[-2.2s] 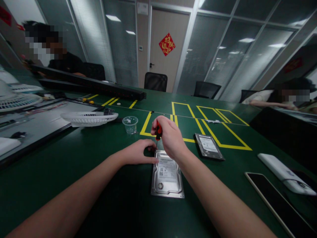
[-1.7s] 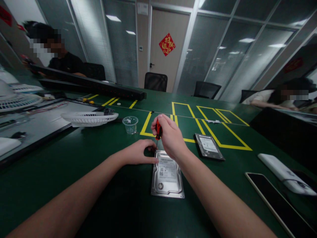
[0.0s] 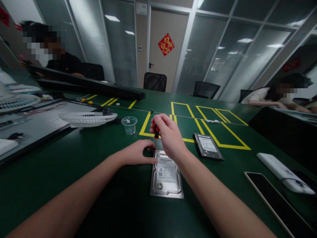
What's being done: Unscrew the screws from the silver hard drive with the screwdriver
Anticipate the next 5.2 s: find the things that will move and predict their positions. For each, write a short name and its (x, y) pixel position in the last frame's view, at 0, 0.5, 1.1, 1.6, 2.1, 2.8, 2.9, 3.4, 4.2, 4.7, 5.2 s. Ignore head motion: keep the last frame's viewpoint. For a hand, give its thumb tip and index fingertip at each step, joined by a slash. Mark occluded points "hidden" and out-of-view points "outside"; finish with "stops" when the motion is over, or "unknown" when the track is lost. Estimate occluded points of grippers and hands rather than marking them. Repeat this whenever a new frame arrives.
right hand: (155, 115)/(153, 122) (156, 114)/(154, 122) (158, 115)/(155, 122) (161, 111)/(152, 123) (154, 115)/(152, 125) (158, 116)/(155, 125) stops

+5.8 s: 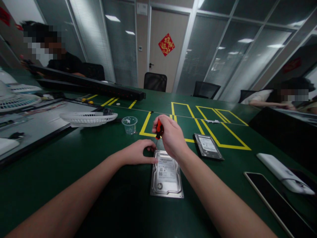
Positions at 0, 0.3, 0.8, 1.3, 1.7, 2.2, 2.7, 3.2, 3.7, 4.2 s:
right hand: (159, 117)/(156, 124) (160, 114)/(155, 121) (162, 111)/(155, 124) (154, 115)/(156, 122) (159, 113)/(155, 123) (160, 112)/(157, 122) (163, 112)/(158, 120) (155, 115)/(154, 124) (155, 115)/(157, 121) (158, 116)/(154, 121)

